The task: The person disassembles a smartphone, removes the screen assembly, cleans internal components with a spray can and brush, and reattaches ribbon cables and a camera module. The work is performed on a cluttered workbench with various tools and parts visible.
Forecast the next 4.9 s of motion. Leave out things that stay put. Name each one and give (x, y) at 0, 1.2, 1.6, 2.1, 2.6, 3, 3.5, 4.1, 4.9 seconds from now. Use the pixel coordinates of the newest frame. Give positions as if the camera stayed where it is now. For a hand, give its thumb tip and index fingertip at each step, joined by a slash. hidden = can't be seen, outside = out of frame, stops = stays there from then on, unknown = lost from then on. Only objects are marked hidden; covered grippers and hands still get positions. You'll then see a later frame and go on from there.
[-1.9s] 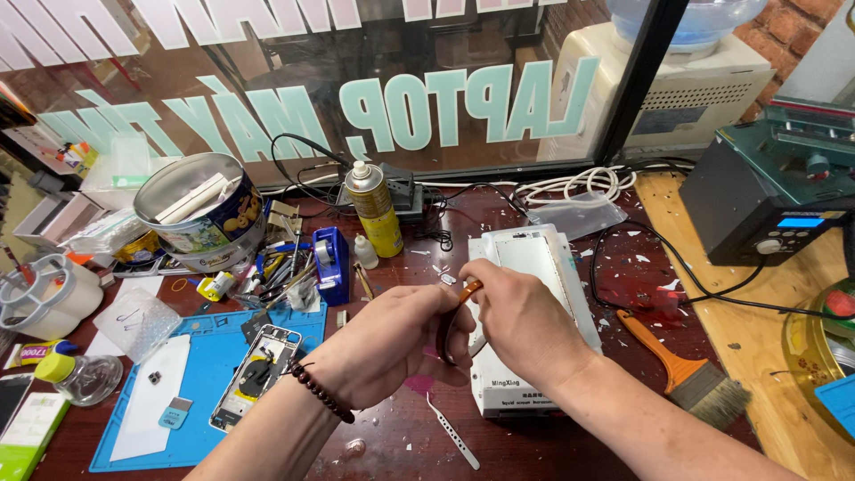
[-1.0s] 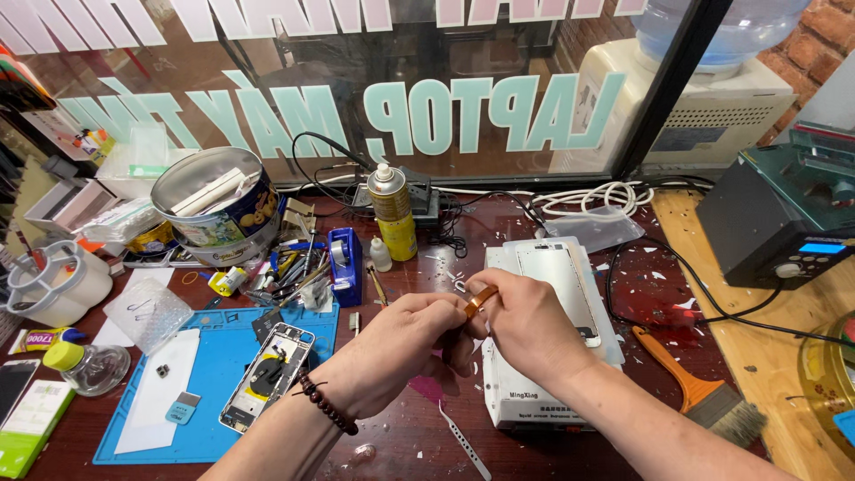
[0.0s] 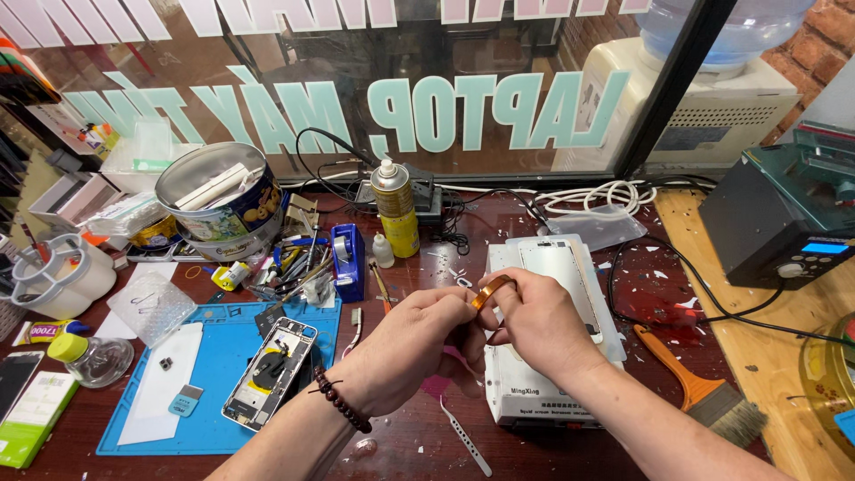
roll of amber tape: (486, 306) (482, 301) (463, 288) (465, 287) (476, 293) (498, 362) (499, 370) (493, 334) (493, 332)
left hand: (473, 307)/(491, 327) (473, 298)/(490, 321) (488, 308)/(497, 307) (500, 311)/(498, 309) (507, 307)/(504, 306) (517, 366)/(497, 343) (536, 349)/(531, 356) (553, 325)/(526, 330) (551, 326)/(531, 326)
right hand: (495, 282)/(481, 288) (500, 285)/(487, 279) (504, 278)/(497, 261) (502, 291)/(507, 288) (506, 296)/(501, 285) (528, 348)/(528, 353) (591, 334)/(590, 340) (595, 320)/(598, 328) (593, 326)/(599, 331)

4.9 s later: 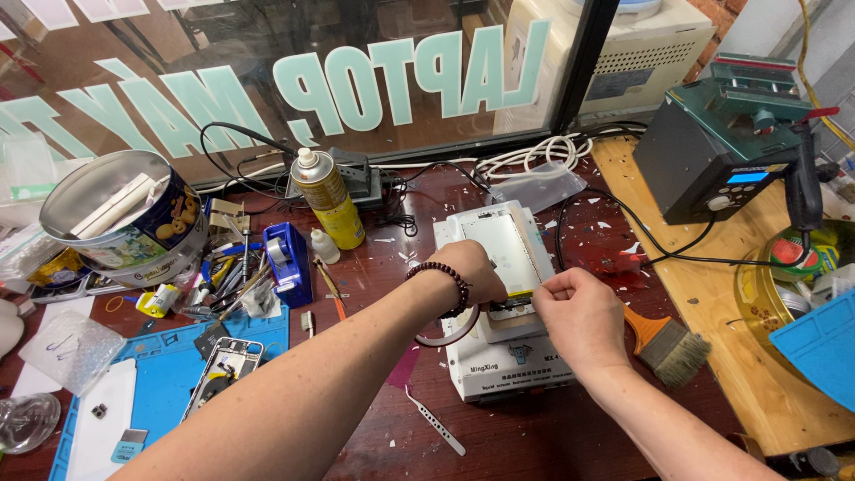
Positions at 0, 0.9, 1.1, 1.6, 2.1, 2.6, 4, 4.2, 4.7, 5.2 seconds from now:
left hand: (500, 300)/(481, 303) (496, 301)/(480, 308) (497, 300)/(484, 307) (498, 301)/(482, 308) (494, 302)/(482, 310) (491, 300)/(473, 312) (464, 310)/(458, 289) (465, 313)/(458, 278) (454, 299)/(449, 284) (298, 246)/(291, 253)
right hand: (540, 293)/(547, 296) (510, 301)/(549, 279) (521, 292)/(542, 284) (514, 301)/(551, 281) (506, 302)/(548, 279) (506, 303)/(546, 279) (511, 285)/(547, 266) (503, 269)/(525, 263) (490, 267)/(501, 269) (478, 235)/(490, 226)

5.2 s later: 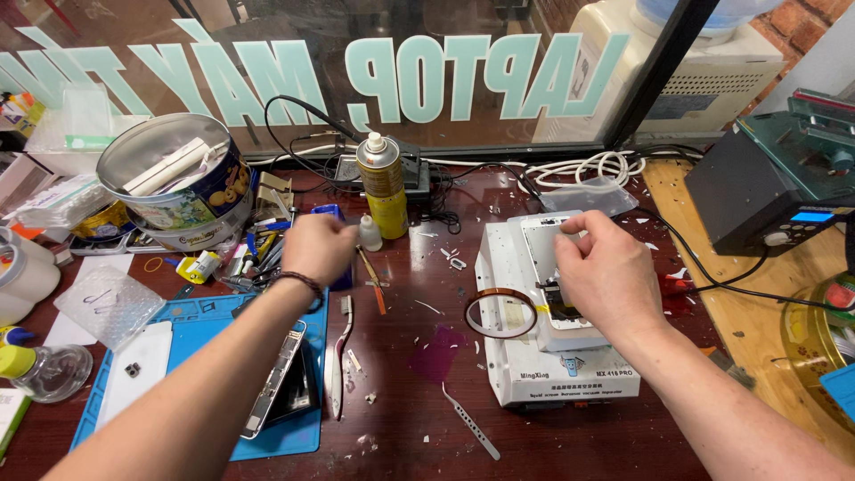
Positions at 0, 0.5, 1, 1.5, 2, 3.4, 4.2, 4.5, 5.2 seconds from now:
small metal cutters: hidden hidden (287, 243) (313, 211) (652, 218) (584, 289) (584, 301) (587, 305) (591, 322)
left hand: (355, 229)/(345, 235) (280, 257)/(283, 259) (278, 265)/(276, 264) (320, 225)/(297, 227) (560, 261)/(537, 254) (556, 304)/(537, 294) (559, 298)/(540, 290) (564, 303)/(547, 298) (558, 294)/(547, 294)
right hand: (558, 240)/(567, 233) (561, 240)/(567, 241) (583, 243)/(587, 247) (601, 216)/(590, 232) (635, 225)/(611, 215) (565, 314)/(590, 296) (593, 294)/(586, 333) (601, 298)/(594, 321) (597, 341)/(593, 303)

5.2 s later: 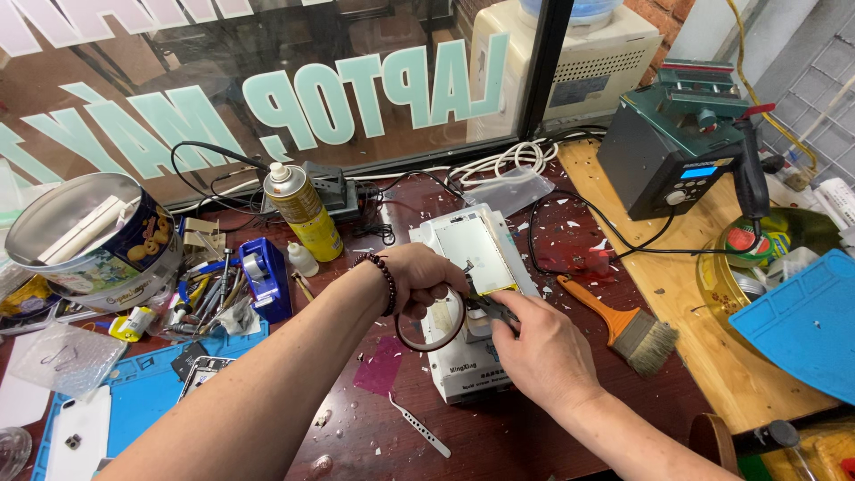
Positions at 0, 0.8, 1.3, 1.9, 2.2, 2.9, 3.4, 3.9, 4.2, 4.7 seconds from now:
roll of amber tape: (430, 318) (430, 318) (425, 320) (424, 323) (422, 323) (423, 323) (426, 323) (399, 335) (416, 310) (413, 321)
small metal cutters: (492, 307) (488, 307) (477, 307) (486, 302) (493, 276) (481, 276) (481, 275) (496, 262) (489, 243) (479, 266)
left hand: (467, 287)/(456, 289) (467, 287)/(456, 289) (463, 290)/(452, 292) (460, 291)/(451, 294) (461, 292)/(446, 291) (456, 290)/(445, 290) (456, 286)/(450, 293) (432, 297)/(426, 305) (465, 312)/(432, 316) (470, 309)/(441, 315)
right hand: (496, 325)/(493, 290) (488, 320)/(493, 294) (479, 322)/(487, 298) (485, 314)/(493, 286) (477, 297)/(498, 278) (476, 300)/(489, 276) (471, 309)/(486, 296) (486, 289)/(497, 283) (478, 254)/(486, 258) (474, 289)/(474, 282)

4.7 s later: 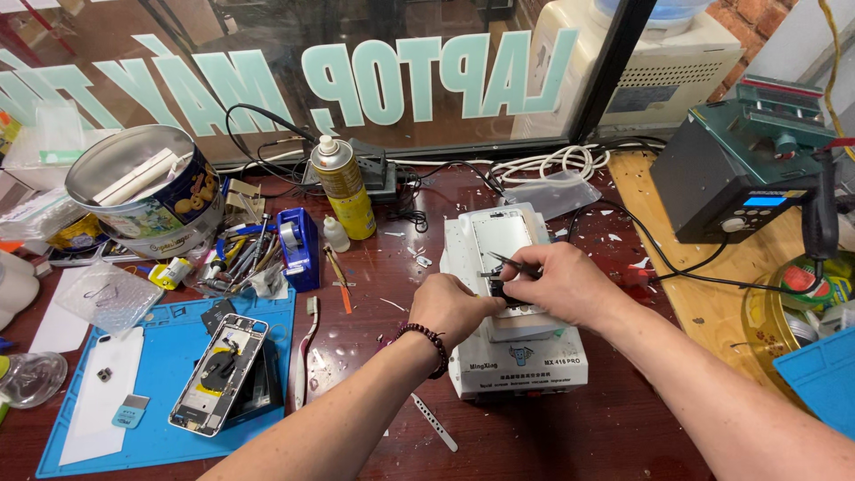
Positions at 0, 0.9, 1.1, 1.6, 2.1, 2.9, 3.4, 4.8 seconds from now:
roll of amber tape: (442, 312) (433, 333) (436, 335) (428, 334) hidden hidden hidden (119, 301)
small metal cutters: (517, 266) (549, 254) (549, 264) (583, 254) (572, 259) (552, 268) (552, 266) (258, 278)
left hand: (501, 309)/(470, 310) (450, 307)/(455, 303) (453, 297)/(456, 304) (450, 307)/(455, 302) (515, 295)/(453, 251) (515, 297)/(442, 238) (514, 297)/(438, 240) (101, 319)/(109, 313)
right hand: (508, 289)/(509, 282) (535, 269)/(542, 274) (538, 281)/(543, 281) (553, 274)/(563, 282) (555, 277)/(558, 286) (533, 297)/(551, 280) (528, 293)/(551, 270) (249, 265)/(256, 285)

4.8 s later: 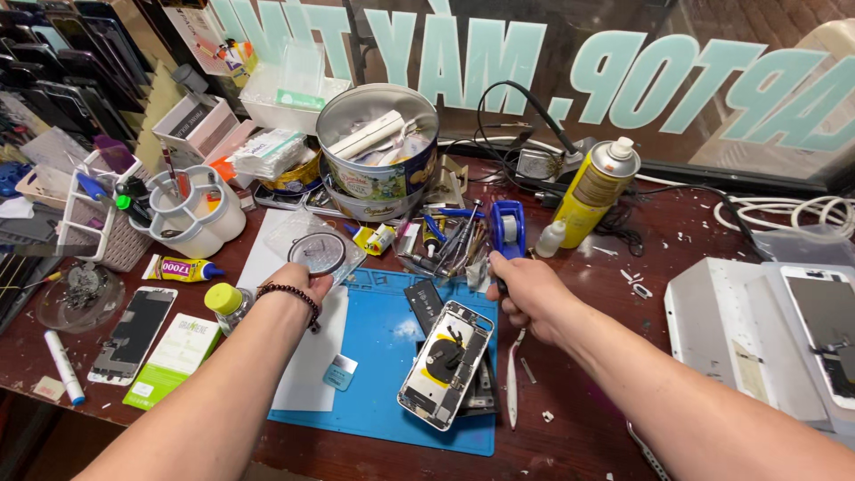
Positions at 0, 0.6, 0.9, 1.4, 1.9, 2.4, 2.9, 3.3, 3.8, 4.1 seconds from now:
small metal cutters: (498, 274) (483, 263) hidden hidden hidden hidden hidden hidden hidden hidden
small black flex cable module: (450, 345) (450, 345) (450, 345) (450, 345) (450, 345) (450, 345) (451, 342) (451, 339) (452, 336) (458, 315)
left hand: (309, 270)/(312, 265) (338, 259)/(338, 262) (423, 280)/(421, 275) (505, 348)/(493, 359) (783, 366)/(763, 351) (851, 395)/(810, 329) (537, 322)/(531, 322) (452, 349)/(434, 342) (456, 338)/(442, 337) (460, 321)/(445, 321)
right hand: (495, 259)/(490, 280) (490, 255)/(485, 257) (520, 279)/(513, 280) (631, 320)/(619, 330) outside outside (828, 305)/(810, 285) (779, 327)/(754, 315) (795, 323)/(768, 314) (804, 315)/(778, 305)

